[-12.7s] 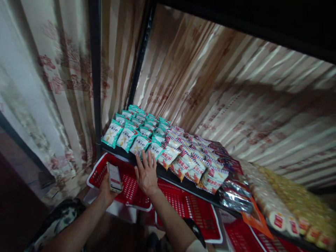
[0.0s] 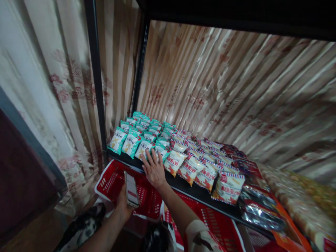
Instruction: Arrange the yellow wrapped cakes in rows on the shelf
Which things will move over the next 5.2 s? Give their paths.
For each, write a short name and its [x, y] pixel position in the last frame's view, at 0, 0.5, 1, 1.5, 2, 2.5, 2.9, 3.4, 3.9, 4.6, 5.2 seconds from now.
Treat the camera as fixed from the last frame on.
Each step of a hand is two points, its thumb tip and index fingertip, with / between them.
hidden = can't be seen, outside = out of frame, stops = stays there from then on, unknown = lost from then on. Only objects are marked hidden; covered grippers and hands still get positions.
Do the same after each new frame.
smartphone: [131, 189] [127, 186] [126, 185] [124, 183] [124, 181] [125, 179] [121, 180] [120, 179] [114, 193] [101, 228] [96, 244]
left hand: [128, 182]/[134, 184] [123, 181]/[129, 183] [122, 180]/[128, 183] [121, 178]/[127, 180] [120, 176]/[126, 177] [120, 176]/[126, 177] [117, 175]/[124, 176] [118, 175]/[123, 175] [112, 188]/[118, 189] [88, 226]/[109, 225] [80, 239]/[105, 233]
right hand: [144, 166]/[141, 155] [145, 163]/[142, 153] [143, 164]/[141, 154] [138, 164]/[133, 155] [115, 152]/[111, 144] [117, 150]/[113, 143] [118, 149]/[114, 143] [119, 150]/[114, 145] [137, 195]/[139, 180] outside outside

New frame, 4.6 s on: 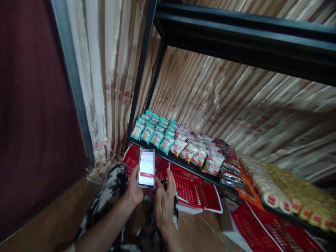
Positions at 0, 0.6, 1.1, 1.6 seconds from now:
smartphone: [146, 168] [147, 171] [144, 169] [137, 163]
left hand: [141, 167]/[150, 167] [141, 168]/[150, 168] [137, 165]/[147, 167] [132, 161]/[140, 162]
right hand: [159, 190]/[155, 177] [159, 195]/[154, 181] [152, 192]/[147, 179] [143, 180]/[141, 168]

